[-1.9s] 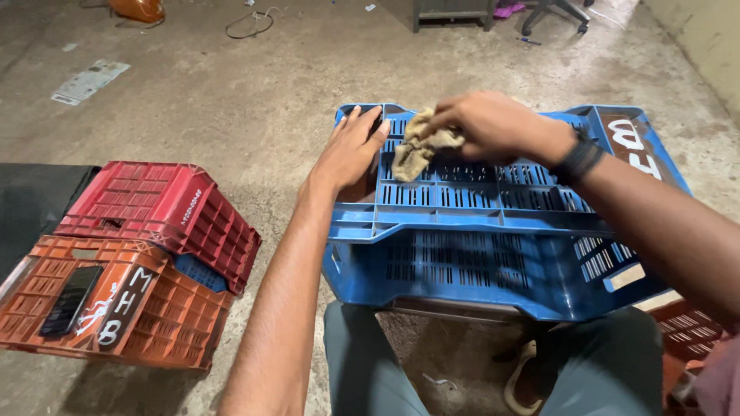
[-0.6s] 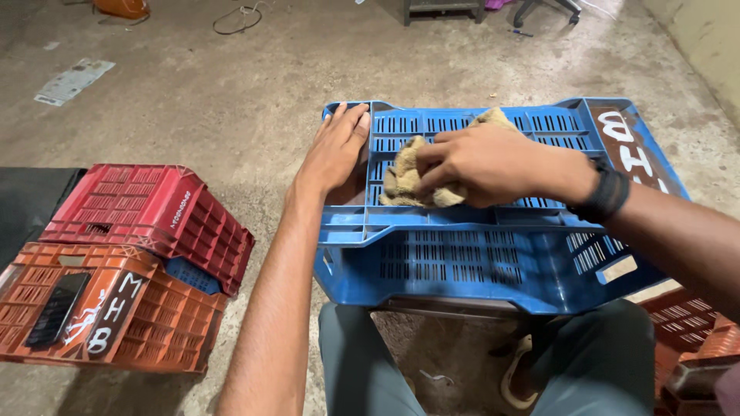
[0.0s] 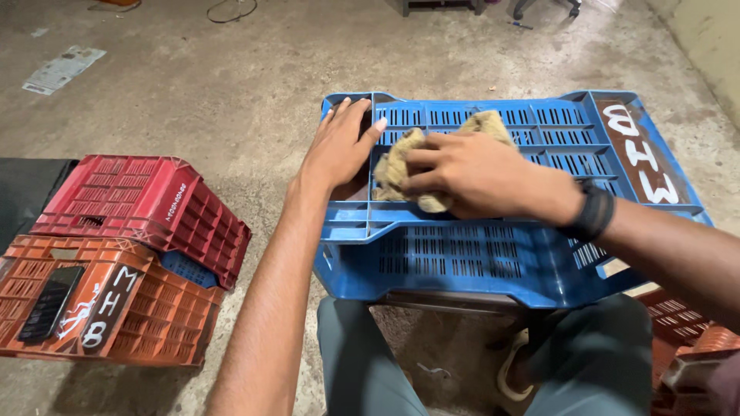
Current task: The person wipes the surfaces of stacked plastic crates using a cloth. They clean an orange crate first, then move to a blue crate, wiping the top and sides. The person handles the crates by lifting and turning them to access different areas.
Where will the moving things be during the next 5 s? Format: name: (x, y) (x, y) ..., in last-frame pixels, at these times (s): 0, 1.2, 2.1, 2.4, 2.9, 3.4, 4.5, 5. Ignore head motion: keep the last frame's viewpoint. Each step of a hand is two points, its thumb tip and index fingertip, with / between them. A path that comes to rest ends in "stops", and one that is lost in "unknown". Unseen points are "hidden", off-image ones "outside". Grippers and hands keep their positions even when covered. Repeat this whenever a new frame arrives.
beige cleaning cloth: (434, 159) (465, 124) (419, 98) (425, 118) (504, 113) (411, 118) (455, 113) (481, 127)
left hand: (381, 123)/(367, 101) (389, 134)/(381, 97) (376, 84)/(353, 58) (382, 90)/(360, 64) (387, 92)/(367, 69) (384, 94)/(366, 71) (378, 91)/(371, 74) (370, 86)/(369, 73)
right hand: (440, 201)/(406, 190) (484, 141)/(450, 127) (391, 109)/(378, 81) (447, 122)/(419, 109) (527, 112)/(497, 92) (405, 126)/(393, 107) (406, 133)/(389, 117) (502, 140)/(465, 127)

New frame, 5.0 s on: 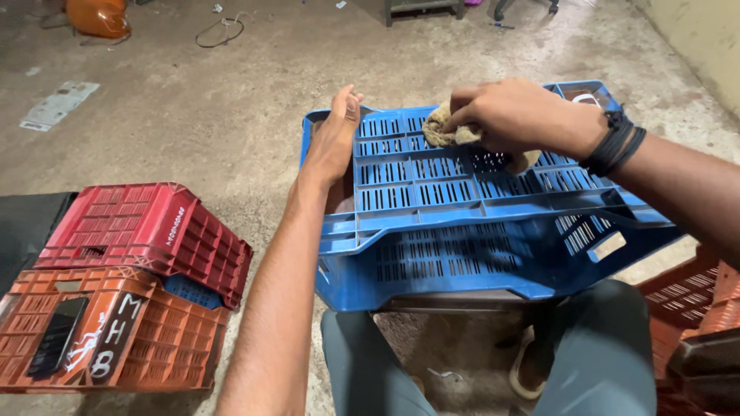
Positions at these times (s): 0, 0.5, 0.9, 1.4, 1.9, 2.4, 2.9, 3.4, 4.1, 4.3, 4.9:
beige cleaning cloth: (462, 129) (372, 131) (398, 140) (402, 128) (462, 126) (406, 126) (482, 115) (480, 130) (558, 106) (521, 118) (554, 119)
left hand: (350, 99)/(350, 86) (335, 96)/(348, 84) (322, 96)/(337, 84) (336, 99)/(346, 86) (340, 97)/(349, 86) (354, 97)/(351, 85) (355, 97)/(352, 87) (392, 131)/(377, 108) (390, 145)/(385, 123) (389, 151)/(384, 131) (392, 147)/(386, 129)
right hand: (485, 140)/(447, 131) (370, 138)/(348, 124) (400, 142)/(376, 140) (373, 148)/(356, 143) (515, 140)/(464, 134) (423, 137)/(383, 134) (501, 112)/(468, 124) (478, 138)/(449, 121) (576, 127)/(541, 105) (538, 132)/(497, 122) (518, 123)/(500, 110)

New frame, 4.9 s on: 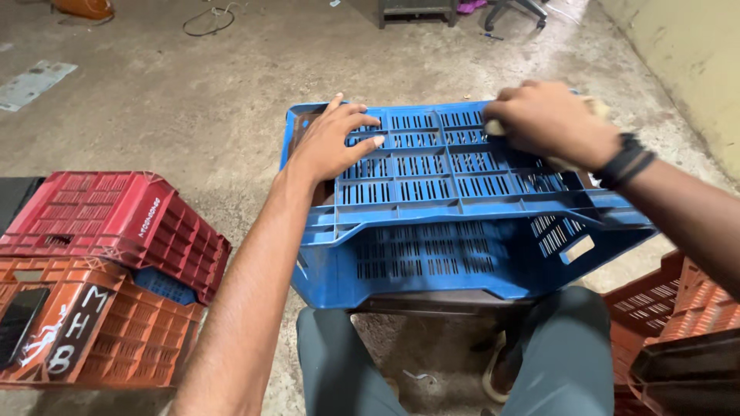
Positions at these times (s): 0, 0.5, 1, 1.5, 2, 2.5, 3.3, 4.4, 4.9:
beige cleaning cloth: (538, 127) (509, 129) (523, 131) (522, 130) (596, 163) (595, 131) (583, 147) (567, 97) (589, 159)
blue plastic crate: (457, 199) (455, 197) (457, 196) (454, 195) (455, 195) (451, 191) (446, 187) (442, 192) (442, 192)
left hand: (379, 145)/(375, 126) (375, 144)/(375, 124) (374, 142)/(376, 122) (371, 142)/(374, 120) (376, 134)/(379, 116) (458, 144)/(429, 107) (442, 129)/(425, 104) (432, 145)/(431, 116) (431, 142)/(428, 115)
right hand: (503, 129)/(487, 115) (502, 136)/(473, 120) (492, 132)/(469, 120) (529, 138)/(494, 110) (599, 171)/(588, 133) (587, 124)/(594, 98) (565, 146)/(572, 118) (553, 95)/(562, 68) (570, 166)/(572, 141)

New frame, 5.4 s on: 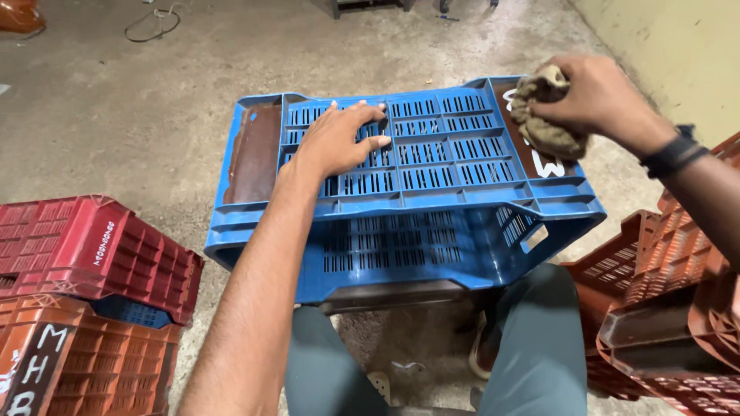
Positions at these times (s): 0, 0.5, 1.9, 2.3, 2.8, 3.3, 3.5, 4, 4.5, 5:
beige cleaning cloth: (548, 113) (551, 134) (569, 159) (547, 105) (531, 143) (418, 162) (453, 168) (420, 162) (417, 164) (475, 163)
right hand: (532, 110)/(542, 80) (544, 134)/(550, 107) (560, 175)/(533, 147) (533, 102)/(531, 73) (525, 156)/(509, 126) (423, 172)/(390, 152) (467, 171)/(423, 165) (418, 172)/(395, 155) (413, 165)/(391, 149) (445, 177)/(440, 162)

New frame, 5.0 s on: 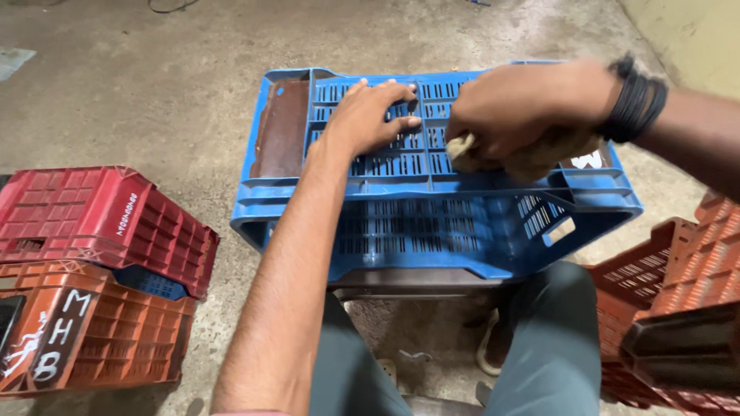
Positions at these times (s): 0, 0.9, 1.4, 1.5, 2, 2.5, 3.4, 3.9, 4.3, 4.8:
beige cleaning cloth: (509, 153) (499, 177) (560, 187) (538, 186) (539, 186) (510, 192) (606, 189) (596, 188) (506, 186) (524, 162)
left hand: (416, 122)/(409, 94) (414, 122)/(408, 95) (411, 124)/(407, 98) (414, 125)/(409, 96) (414, 122)/(411, 92) (415, 124)/(410, 94) (418, 123)/(413, 94) (416, 122)/(413, 97) (413, 124)/(407, 94) (403, 89)/(398, 86)
right hand: (475, 166)/(470, 150) (487, 178)/(447, 158) (529, 191)/(514, 165) (502, 191)/(483, 165) (500, 169)/(494, 162) (475, 171)/(477, 163) (578, 178)/(570, 152) (562, 180)/(560, 156) (475, 166)/(461, 147) (508, 134)/(503, 120)

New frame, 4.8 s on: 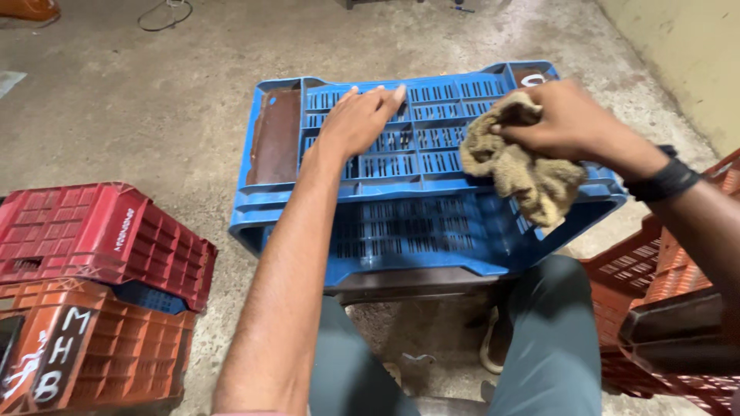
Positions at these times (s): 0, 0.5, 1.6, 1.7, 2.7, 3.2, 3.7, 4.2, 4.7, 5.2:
beige cleaning cloth: (520, 159) (400, 163) (437, 176) (470, 177) (497, 174) (441, 151) (382, 127) (405, 179) (350, 121) (405, 139)
blue plastic crate: (420, 173) (430, 180) (437, 181) (434, 181) (429, 185) (441, 181) (440, 185) (450, 186) (440, 184) (442, 182)
left hand: (401, 94)/(394, 91) (333, 34)/(399, 73) (330, 43)/(399, 73) (336, 45)/(401, 75) (323, 49)/(385, 72) (338, 74)/(341, 80) (320, 76)/(341, 85) (321, 80)/(345, 92) (301, 69)/(316, 85) (338, 102)/(338, 87)
right hand: (503, 133)/(498, 120) (376, 141)/(371, 137) (410, 161)/(387, 146) (449, 165)/(424, 151) (459, 170)/(445, 155) (410, 127)/(405, 105) (369, 95)/(366, 81) (379, 184)/(360, 160) (345, 90)/(344, 79) (406, 116)/(386, 102)

